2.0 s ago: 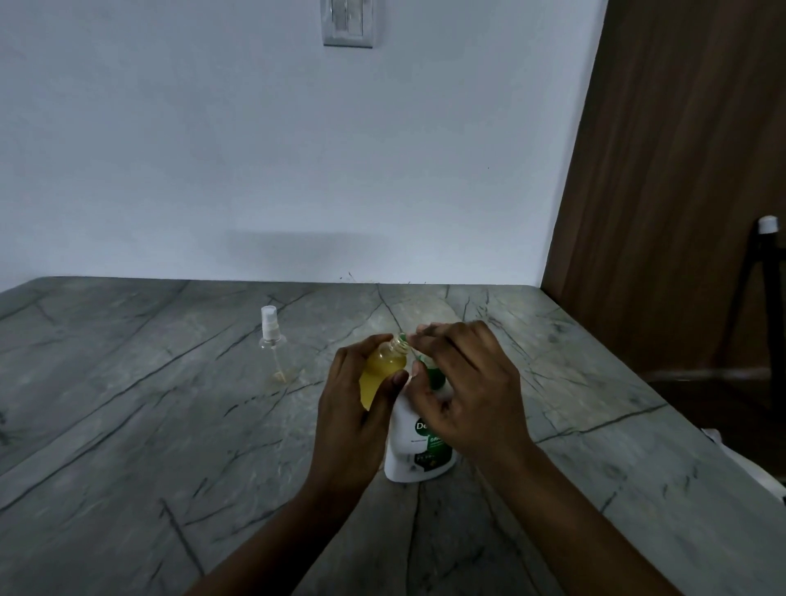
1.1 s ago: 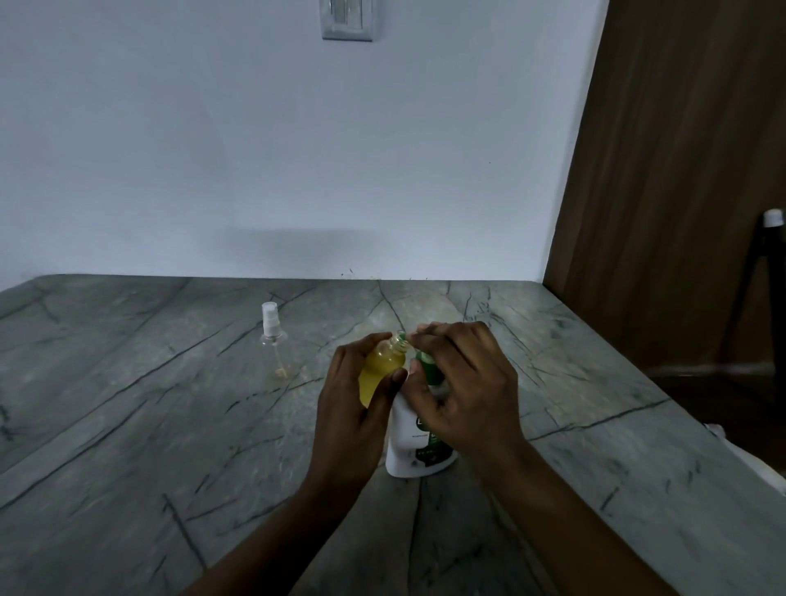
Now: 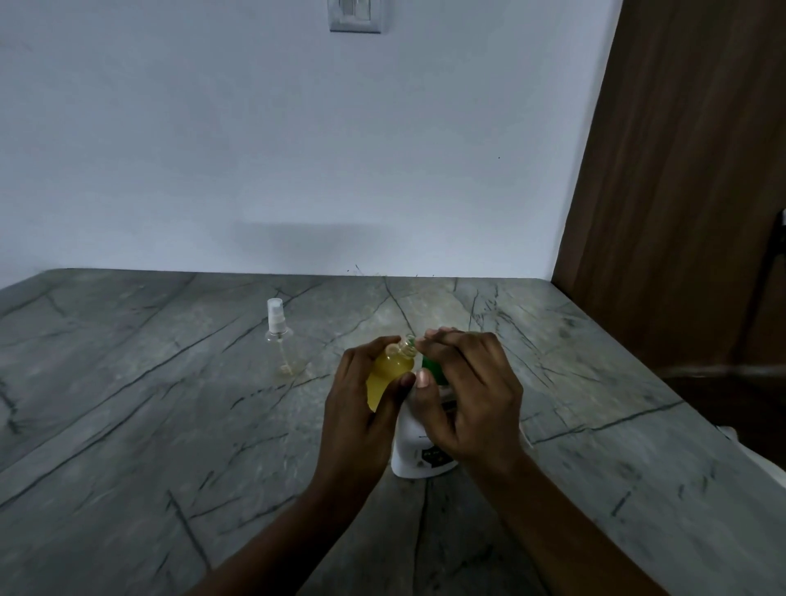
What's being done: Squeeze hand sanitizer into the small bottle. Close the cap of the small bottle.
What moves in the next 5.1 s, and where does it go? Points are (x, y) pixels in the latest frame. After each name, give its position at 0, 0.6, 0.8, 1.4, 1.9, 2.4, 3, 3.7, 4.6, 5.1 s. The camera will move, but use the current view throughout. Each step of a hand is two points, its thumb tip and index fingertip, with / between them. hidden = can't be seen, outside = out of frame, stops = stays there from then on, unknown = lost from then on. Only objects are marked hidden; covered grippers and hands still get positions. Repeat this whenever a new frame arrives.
small clear bottle of yellow liquid: (384, 376) (383, 373) (382, 373) (382, 373) (383, 374) (382, 373) (368, 362) (353, 381) (353, 398) (353, 404)
white Dettol bottle with green pump: (426, 419) (427, 417) (427, 418) (426, 417) (426, 418) (424, 417) (431, 415) (433, 391) (433, 371) (433, 371)
blue spray cap with dip tube: hidden hidden hidden hidden hidden hidden hidden hidden (502, 398) (450, 297)
left hand: (410, 374)/(403, 344) (405, 371)/(401, 338) (404, 370)/(399, 341) (404, 371)/(395, 339) (404, 371)/(396, 342) (403, 369)/(395, 342) (381, 354)/(383, 338) (364, 372)/(359, 351) (369, 389)/(357, 371) (371, 410)/(354, 377)
right hand: (432, 353)/(424, 340) (435, 343)/(426, 330) (430, 347)/(425, 331) (432, 342)/(423, 331) (429, 347)/(424, 331) (424, 348)/(422, 331) (433, 349)/(424, 317) (429, 424)/(427, 378) (489, 395)/(508, 408) (444, 298)/(445, 291)

